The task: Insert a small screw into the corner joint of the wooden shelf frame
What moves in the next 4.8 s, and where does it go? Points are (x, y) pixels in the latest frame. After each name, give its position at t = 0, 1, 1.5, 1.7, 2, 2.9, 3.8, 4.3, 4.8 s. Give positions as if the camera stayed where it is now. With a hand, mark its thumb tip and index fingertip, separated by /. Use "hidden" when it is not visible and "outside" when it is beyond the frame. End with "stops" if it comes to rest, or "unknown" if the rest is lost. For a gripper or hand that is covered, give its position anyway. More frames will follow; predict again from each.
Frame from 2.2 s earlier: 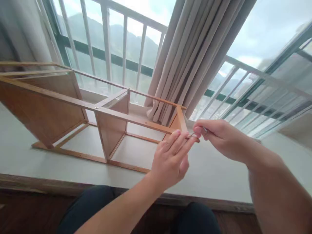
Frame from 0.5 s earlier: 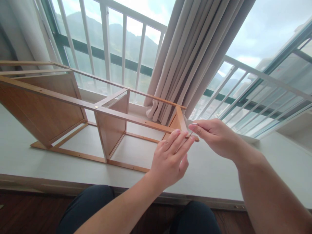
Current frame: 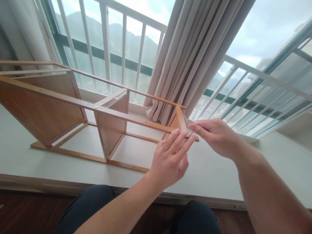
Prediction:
small metal hex key: (193, 125) (195, 125) (202, 124) (200, 128) (198, 130) (193, 129) (193, 129) (193, 128) (195, 128)
right hand: (188, 126)/(203, 141) (189, 124)/(207, 140) (196, 121)/(208, 138) (194, 125)/(204, 140) (192, 127)/(203, 141) (186, 127)/(200, 140) (187, 126)/(202, 141) stops

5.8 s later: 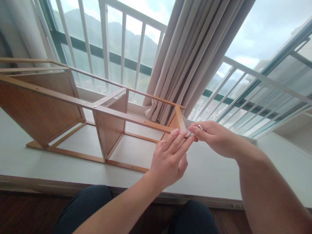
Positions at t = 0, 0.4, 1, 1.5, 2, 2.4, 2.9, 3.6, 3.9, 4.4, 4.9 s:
right hand: (187, 127)/(198, 141) (186, 127)/(198, 140) (186, 126)/(199, 140) (186, 126)/(200, 141) (186, 126)/(204, 141) (190, 122)/(205, 140) (188, 128)/(200, 141) (185, 128)/(197, 142) (185, 128)/(197, 142) (185, 127)/(198, 142) (186, 125)/(201, 142)

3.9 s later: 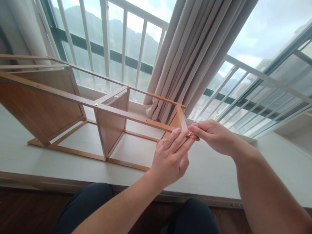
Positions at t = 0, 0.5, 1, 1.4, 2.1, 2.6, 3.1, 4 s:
right hand: (186, 128)/(199, 141) (186, 127)/(199, 142) (187, 125)/(203, 141) (191, 123)/(201, 143) (187, 127)/(195, 143) (187, 129)/(195, 138) (192, 136)/(190, 124) (196, 123)/(195, 132)

